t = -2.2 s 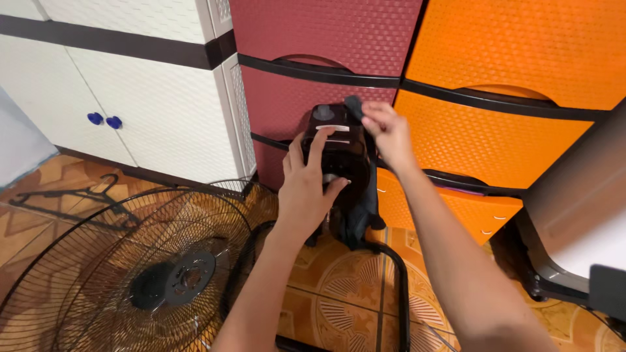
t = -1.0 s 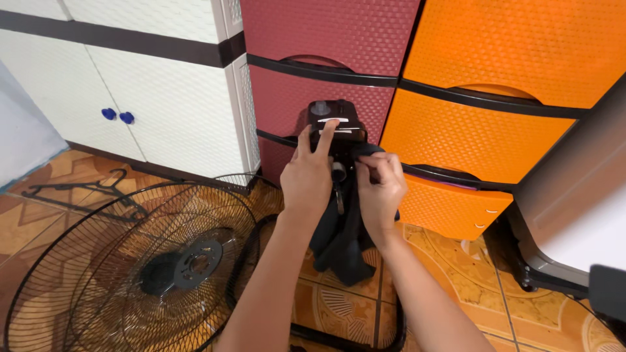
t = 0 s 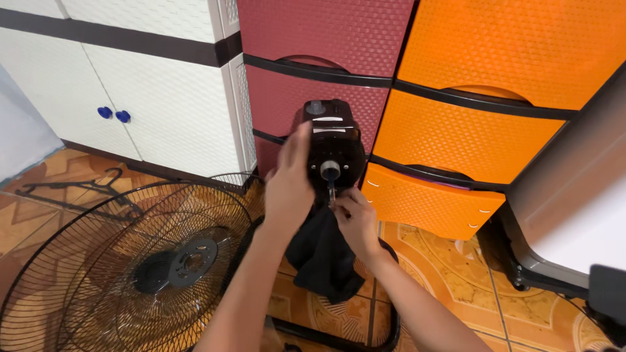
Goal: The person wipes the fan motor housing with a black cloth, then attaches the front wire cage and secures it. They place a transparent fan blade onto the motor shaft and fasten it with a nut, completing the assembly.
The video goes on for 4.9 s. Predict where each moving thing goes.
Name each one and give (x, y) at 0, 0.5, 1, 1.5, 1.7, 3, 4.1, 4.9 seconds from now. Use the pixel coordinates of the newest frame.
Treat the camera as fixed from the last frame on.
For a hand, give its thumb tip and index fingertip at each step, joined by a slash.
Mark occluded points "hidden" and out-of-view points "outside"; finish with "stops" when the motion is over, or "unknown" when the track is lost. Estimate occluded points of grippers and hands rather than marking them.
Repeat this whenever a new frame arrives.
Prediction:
black cloth: (325, 252) (310, 233) (310, 236) (312, 210) (310, 206) (308, 198) (321, 221) (313, 243)
left hand: (300, 173)/(306, 122) (279, 166)/(272, 162) (301, 177)/(297, 166) (302, 139)/(302, 128) (309, 132)/(298, 126) (306, 137)/(301, 120) (312, 164)/(313, 154) (293, 191)/(293, 188)
right hand: (335, 207)/(334, 202) (365, 173)/(365, 164) (347, 143)/(347, 122) stops

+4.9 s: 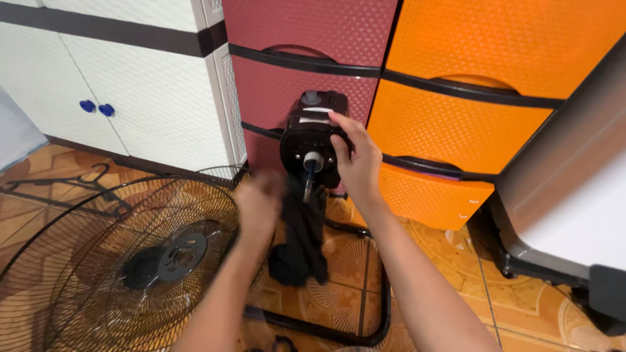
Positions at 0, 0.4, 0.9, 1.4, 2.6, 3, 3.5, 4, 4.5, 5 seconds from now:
black cloth: (301, 235) (293, 226) (296, 229) (308, 222) (289, 246) (284, 253) (296, 213) (302, 219) (295, 258) (355, 209)
left hand: (280, 183)/(280, 180) (286, 154)/(278, 140) (288, 167)/(277, 158) (293, 180)/(290, 177) (334, 193)/(333, 193) (310, 196)/(311, 195) (281, 135)/(290, 135) (309, 146)/(311, 133) (293, 196)/(300, 189) (309, 148)/(302, 98)
right hand: (333, 135)/(333, 113) (334, 133)/(334, 112) (334, 133)/(333, 112) (334, 133)/(332, 112) (336, 133)/(335, 112) (336, 134)/(335, 111) (340, 136)/(337, 109) (316, 159)/(319, 138) (308, 212)/(317, 182) (367, 112)/(368, 104)

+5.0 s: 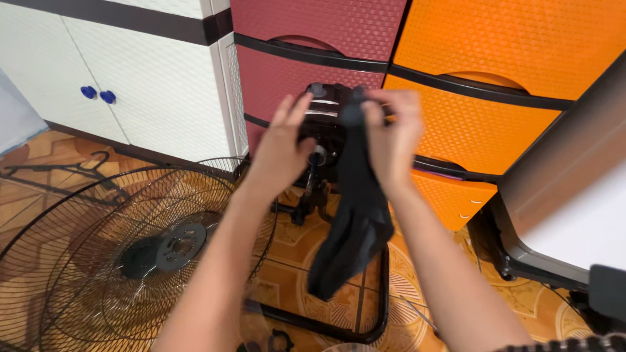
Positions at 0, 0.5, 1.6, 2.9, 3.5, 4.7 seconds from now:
black cloth: (357, 205) (359, 202) (344, 226) (356, 235) (493, 176) (409, 184)
black wire fan cage with open ring hub: (177, 243) (177, 243) (166, 240) (62, 318) (331, 304) (312, 235)
left hand: (312, 143)/(307, 92) (318, 153)/(318, 102) (252, 228)/(249, 228) outside (313, 97)/(310, 121) (306, 98)/(306, 116)
right hand: (372, 108)/(374, 99) (370, 128)/(371, 124) (352, 150)/(355, 148) (387, 94)/(394, 90) (545, 60)/(550, 58) (325, 140)/(327, 105)

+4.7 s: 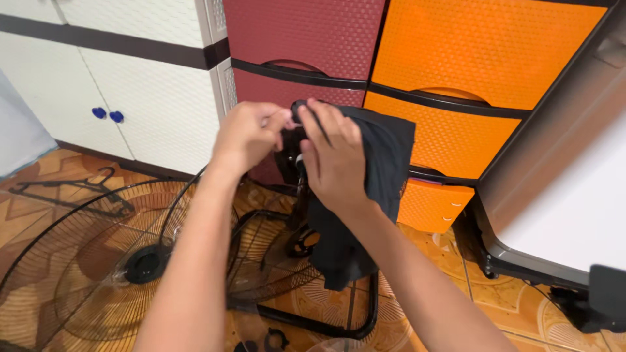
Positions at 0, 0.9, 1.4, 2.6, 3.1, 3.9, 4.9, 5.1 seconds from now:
black cloth: (377, 181) (338, 205) (361, 210) (360, 212) (324, 244) (315, 239) (399, 175) (405, 171)
black wire fan cage with open ring hub: (293, 220) (278, 221) (293, 209) (297, 199) (328, 215) (330, 211) (335, 211) (337, 211)
left hand: (290, 112)/(291, 127) (281, 115)/(282, 128) (248, 119)/(255, 136) (305, 117)/(298, 133) (258, 123)/(264, 126) (262, 126)/(258, 139) (263, 134)/(262, 137) (265, 135)/(264, 139)
right hand: (307, 146)/(307, 117) (334, 101)/(336, 101) (395, 114)/(394, 110) (360, 108)/(354, 101) (273, 148)/(272, 129) (312, 185)/(291, 165) (340, 115)/(325, 106) (330, 115)/(313, 108)

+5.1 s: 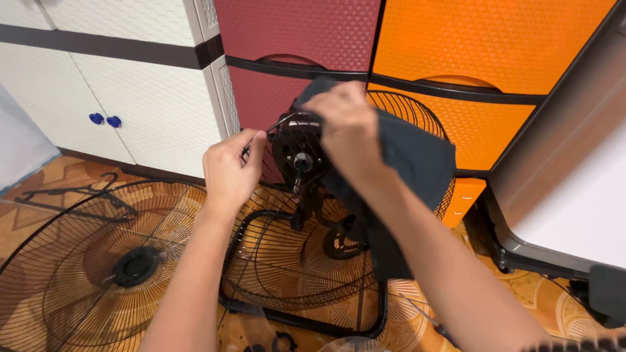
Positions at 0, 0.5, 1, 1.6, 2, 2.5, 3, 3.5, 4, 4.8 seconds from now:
black cloth: (411, 166) (403, 171) (377, 214) (329, 212) (369, 207) (375, 223) (367, 227) (364, 214) (380, 209) (337, 221)
black wire fan cage with open ring hub: (340, 210) (344, 205) (322, 204) (294, 202) (306, 208) (329, 213) (325, 212) (324, 206) (303, 193) (334, 192)
left hand: (263, 134)/(262, 137) (273, 136)/(272, 137) (262, 139)/(263, 141) (293, 120)/(289, 131) (248, 116)/(255, 134) (248, 121)/(251, 133) (236, 123)/(241, 137) (228, 131)/(236, 144) (242, 125)/(248, 134) (296, 115)/(303, 127)
right hand: (329, 110)/(311, 104) (313, 128)/(296, 124) (416, 101)/(395, 91) (349, 117)/(336, 114) (414, 91)/(398, 83) (345, 109)/(335, 97) (366, 133)/(350, 119) (357, 108)/(341, 87) (385, 97)/(389, 124) (325, 107)/(335, 102)

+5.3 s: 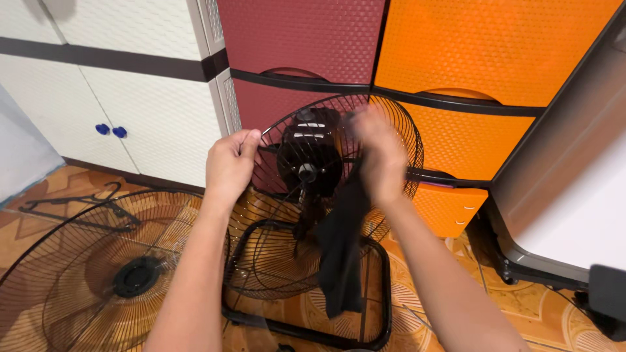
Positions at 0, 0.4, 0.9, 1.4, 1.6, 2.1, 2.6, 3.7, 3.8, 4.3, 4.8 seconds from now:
black cloth: (344, 230) (364, 171) (399, 215) (400, 215) (390, 222) (398, 219) (385, 223) (336, 256) (351, 257) (365, 234) (340, 224)
black wire fan cage with open ring hub: (323, 203) (327, 204) (325, 203) (326, 201) (325, 201) (327, 201) (327, 200) (337, 205) (338, 205) (331, 202) (320, 206)
left hand: (258, 131)/(263, 145) (270, 130)/(275, 142) (256, 135)/(262, 145) (260, 134)/(266, 145) (260, 135)/(266, 146) (260, 137)/(265, 145) (259, 138)/(264, 146) (289, 128)/(291, 138) (290, 128)/(292, 138) (272, 129)/(276, 139) (257, 133)/(263, 145)
right hand: (372, 134)/(357, 120) (324, 156)/(300, 133) (431, 122)/(422, 109) (365, 126)/(384, 102) (364, 126)/(385, 100) (363, 124)/(386, 112) (370, 123)/(389, 102) (306, 148)/(331, 144) (309, 146)/(332, 142) (380, 103)/(379, 111) (272, 151)/(269, 125)

